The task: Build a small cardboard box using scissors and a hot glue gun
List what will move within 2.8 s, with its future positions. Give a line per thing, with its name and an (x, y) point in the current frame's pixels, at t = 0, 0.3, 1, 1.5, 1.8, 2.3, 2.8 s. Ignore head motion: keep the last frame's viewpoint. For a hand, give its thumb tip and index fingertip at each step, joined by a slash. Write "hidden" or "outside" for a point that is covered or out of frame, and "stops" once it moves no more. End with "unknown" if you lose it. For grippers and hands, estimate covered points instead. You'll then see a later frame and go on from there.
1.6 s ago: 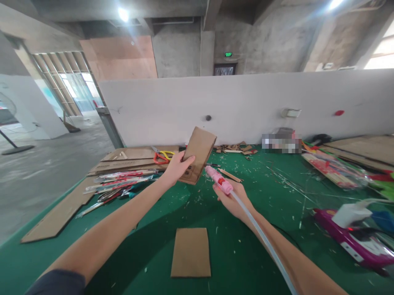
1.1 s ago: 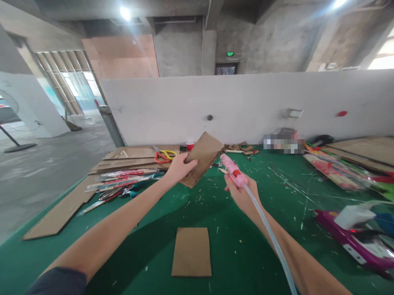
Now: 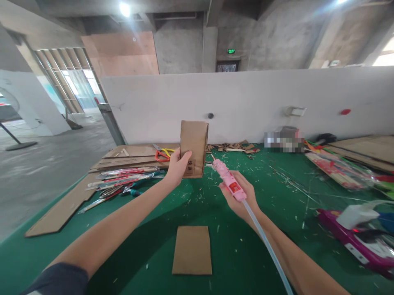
partly built cardboard box: (194, 148) (205, 155) (201, 155) stops
pink hot glue gun: (229, 179) (234, 175) (236, 169) (242, 164) (237, 165) (230, 166) (219, 173)
left hand: (191, 152)/(192, 150) (201, 163)/(202, 158) (204, 172)/(200, 158) (236, 195)/(234, 210) (235, 198)/(235, 212) (220, 173)/(204, 185) (187, 146)/(178, 136)
right hand: (223, 185)/(222, 181) (226, 180)/(226, 178) (227, 178)/(232, 171) (233, 176)/(238, 165) (231, 178)/(233, 166) (222, 172)/(226, 174) (214, 178)/(216, 182)

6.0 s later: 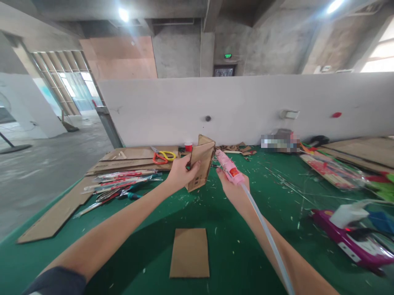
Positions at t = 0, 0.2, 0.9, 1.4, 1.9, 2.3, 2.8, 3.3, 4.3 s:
partly built cardboard box: (201, 163) (200, 164) (193, 154) (198, 156) (195, 164) (198, 172) (204, 176) stops
pink hot glue gun: (229, 167) (228, 167) (217, 176) (238, 165) (236, 163) (239, 159) (245, 155) (222, 167) (221, 168)
left hand: (199, 163)/(194, 168) (199, 163)/(193, 168) (190, 153)/(187, 157) (203, 168)/(204, 163) (215, 179)/(214, 164) (195, 155)/(191, 157) (198, 156)/(191, 164) (197, 156)/(191, 165) (202, 161)/(207, 157)
right hand: (218, 170)/(221, 178) (217, 171)/(221, 178) (209, 180)/(210, 179) (221, 165)/(223, 169) (224, 166)/(226, 172) (227, 164)/(229, 171) (231, 158)/(231, 162) (212, 170)/(218, 182) (209, 174)/(213, 187)

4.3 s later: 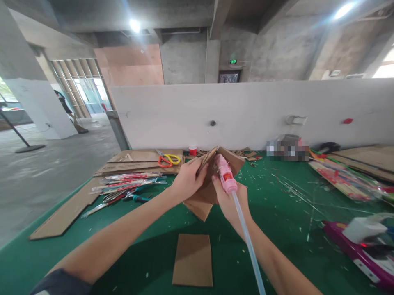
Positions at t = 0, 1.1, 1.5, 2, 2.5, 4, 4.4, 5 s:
right hand: (214, 179)/(218, 193) (217, 176)/(218, 184) (214, 182)/(216, 191) (214, 178)/(213, 184) (212, 179)/(214, 187) (215, 178)/(218, 183) (214, 180)/(217, 190) (212, 182)/(217, 189)

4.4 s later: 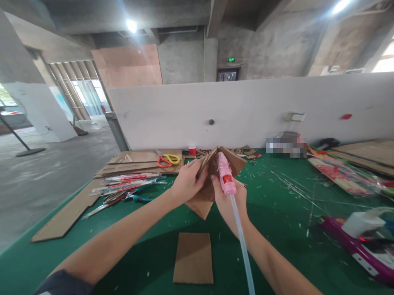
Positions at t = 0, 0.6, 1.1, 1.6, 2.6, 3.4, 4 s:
left hand: (207, 168)/(212, 160) (207, 168)/(211, 163) (207, 168)/(209, 168) (208, 169)/(213, 163) stops

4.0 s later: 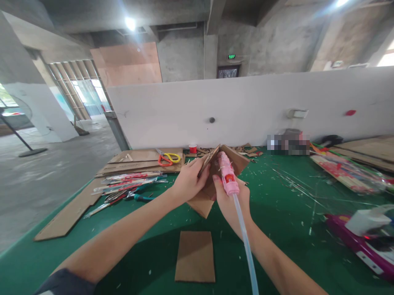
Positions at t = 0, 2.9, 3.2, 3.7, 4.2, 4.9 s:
partly built cardboard box: (209, 180) (195, 173) stops
pink hot glue gun: (228, 173) (219, 176) stops
left hand: (209, 167)/(214, 159) (186, 154)/(181, 162) (187, 155)/(184, 160) (192, 155)/(191, 149) (194, 152)/(196, 142) (194, 153)/(197, 144)
right hand: (214, 179)/(219, 186) (243, 164)/(250, 166) (237, 138)/(239, 146) (209, 150)/(208, 153) stops

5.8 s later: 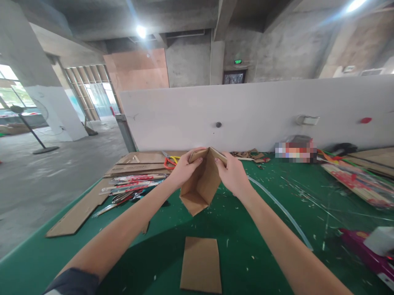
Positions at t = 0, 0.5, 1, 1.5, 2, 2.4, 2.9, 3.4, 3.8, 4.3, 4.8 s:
partly built cardboard box: (203, 179) (203, 180) (204, 176) (215, 170) (210, 170) (204, 160) (201, 163) (200, 163) (200, 176) (201, 181) (201, 180)
left hand: (204, 159)/(207, 150) (204, 160)/(207, 151) (203, 157)/(207, 148) (211, 175)/(222, 165) (209, 174)/(218, 166) (204, 171)/(202, 153) (203, 168)/(200, 160) (205, 166)/(204, 157) (202, 163)/(208, 154) (198, 160)/(206, 153) (194, 157)/(204, 143)
right hand: (217, 159)/(215, 160) (217, 160)/(215, 159) (217, 156)/(214, 151) (220, 166)/(225, 160) (220, 165)/(226, 161) (212, 170)/(212, 156) (206, 177)/(204, 162) (207, 170)/(208, 158) (211, 164)/(211, 159) (211, 158)/(208, 152) (206, 156)/(202, 150)

